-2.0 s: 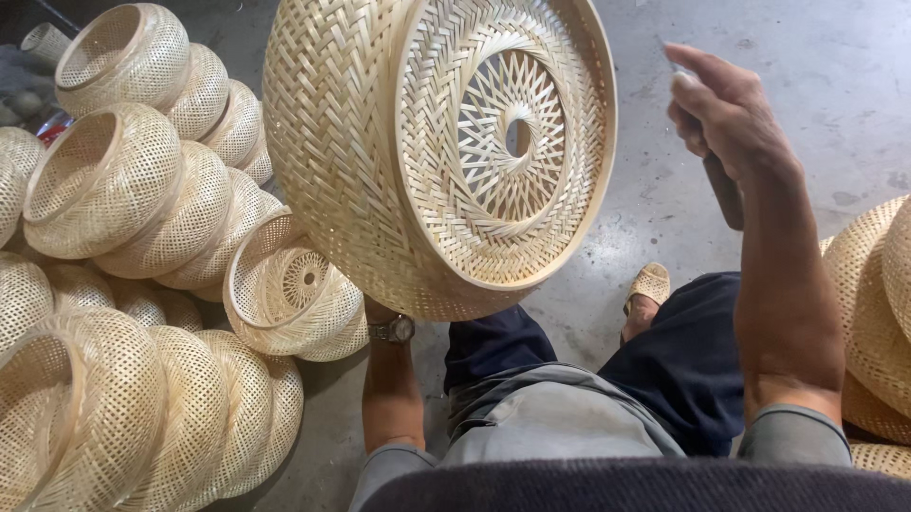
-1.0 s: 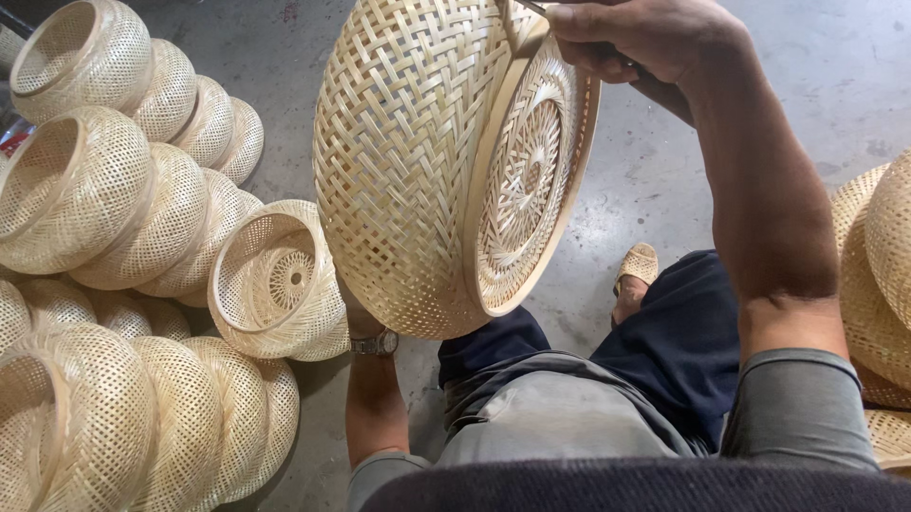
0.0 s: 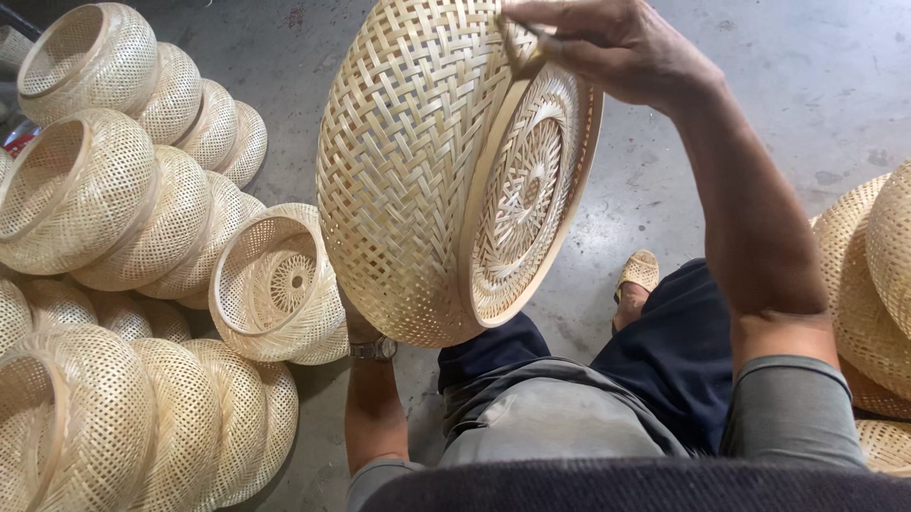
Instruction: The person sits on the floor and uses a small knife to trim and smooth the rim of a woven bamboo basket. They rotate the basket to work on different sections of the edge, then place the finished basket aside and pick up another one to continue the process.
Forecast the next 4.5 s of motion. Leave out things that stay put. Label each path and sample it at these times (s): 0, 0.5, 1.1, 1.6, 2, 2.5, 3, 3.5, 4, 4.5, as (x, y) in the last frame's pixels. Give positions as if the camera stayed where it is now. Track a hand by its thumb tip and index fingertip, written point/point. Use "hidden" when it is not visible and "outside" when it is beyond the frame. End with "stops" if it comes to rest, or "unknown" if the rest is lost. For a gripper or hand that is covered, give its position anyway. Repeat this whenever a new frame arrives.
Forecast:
round woven bamboo basket: (458, 168) (434, 169) (437, 159) (448, 154) (459, 160) (469, 174) (481, 195) (483, 221) (478, 226) (486, 223)
small knife: (576, 54) (667, 150) (662, 186) (670, 167) (652, 198) (639, 224) (640, 234) (632, 262) stops
left hand: (342, 259)/(365, 227) (346, 254)/(370, 224) (375, 251)/(399, 228) (388, 242)/(412, 224) (379, 232)/(405, 214) (376, 224)/(402, 208) (396, 223)/(420, 210) (403, 234)/(427, 222) stops
right hand: (544, 41)/(520, 8) (653, 84)/(635, 104) (647, 152)/(627, 114) (648, 134)/(634, 96) (630, 125)/(630, 145) (634, 146)/(636, 172) (648, 198)/(623, 182) (639, 229)/(625, 233) (630, 229)/(613, 235) (635, 231)/(618, 240)

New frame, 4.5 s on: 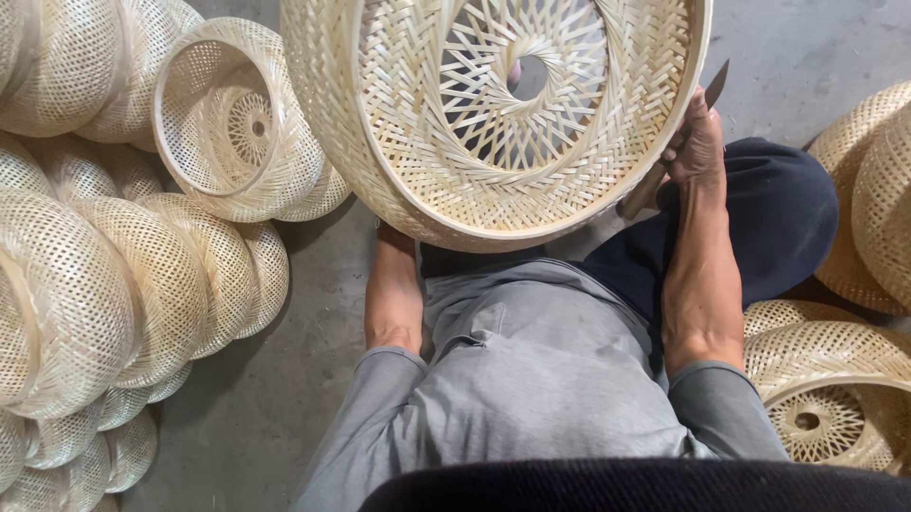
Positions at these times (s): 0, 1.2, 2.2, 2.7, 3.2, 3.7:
round woven bamboo basket: (495, 85) (599, 43) hidden hidden outside outside
small knife: (679, 139) (891, 107) hidden hidden outside (838, 478)
left hand: (380, 112)/(413, 98) (452, 40)/(473, 71) outside (708, 8)/outside (604, 156)/(610, 153) (580, 146)/(583, 144)
right hand: (702, 91)/(673, 101) (845, 40)/outside unknown

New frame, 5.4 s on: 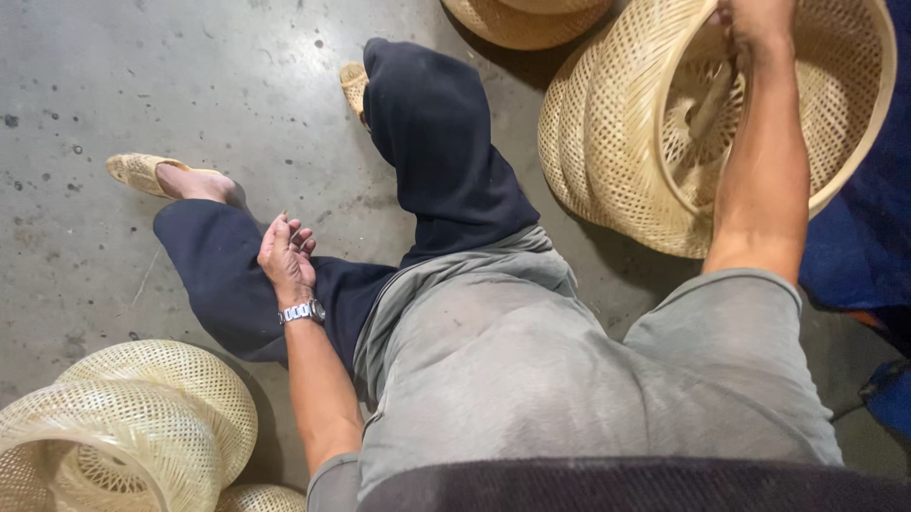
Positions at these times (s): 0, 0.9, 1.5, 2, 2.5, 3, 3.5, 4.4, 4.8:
round woven bamboo basket: hidden (735, 87) (742, 85) (751, 92) (769, 84) (656, 235) stops
small knife: hidden hidden (847, 106) (682, 120) (707, 118) (448, 220) (306, 284) hidden hidden
round woven bamboo basket: (107, 455) (107, 455) (107, 455) (107, 455) (107, 455) (107, 455) (107, 455) outside outside
left hand: (277, 214)/(281, 206) (278, 200)/(281, 192) (275, 202)/(278, 195) (271, 210)/(274, 202) (284, 209)/(285, 200) (452, 288)/(448, 253) (366, 357)/(353, 342) (248, 449)/(202, 494) (248, 451)/(217, 483)

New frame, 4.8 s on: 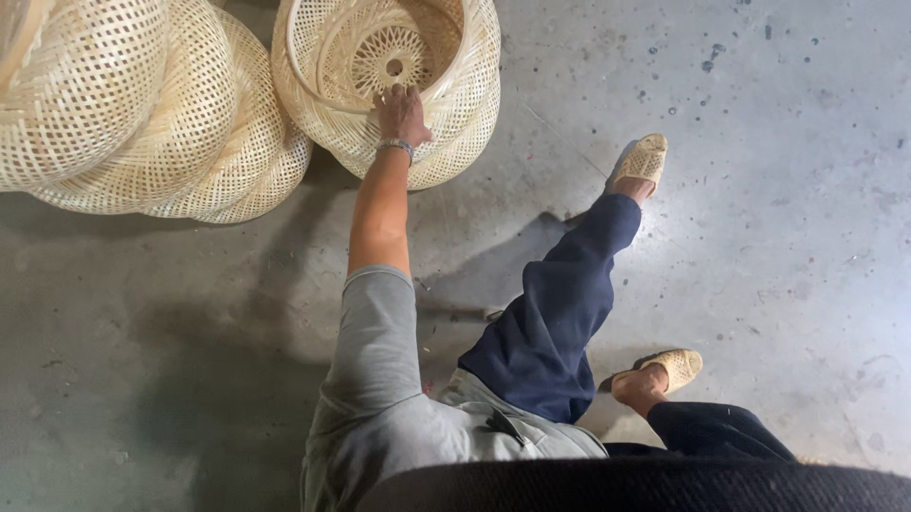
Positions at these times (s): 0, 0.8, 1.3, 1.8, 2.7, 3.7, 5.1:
small knife: hidden hidden (830, 501) outside (725, 450) (844, 509) hidden
round woven bamboo basket: (384, 64) (415, 56) (785, 217) (844, 378) (746, 397) outside (743, 250)
left hand: (432, 138)/(410, 88) (487, 14)/outside outside (772, 329)/(772, 325) (674, 327)/(672, 334) outside outside/(903, 184)
right hand: (822, 436)/(788, 415) (880, 474)/(842, 448) (813, 468)/(800, 442) (800, 496)/(775, 483) (746, 429)/(718, 430) outside/(853, 458) (786, 456)/(872, 464)

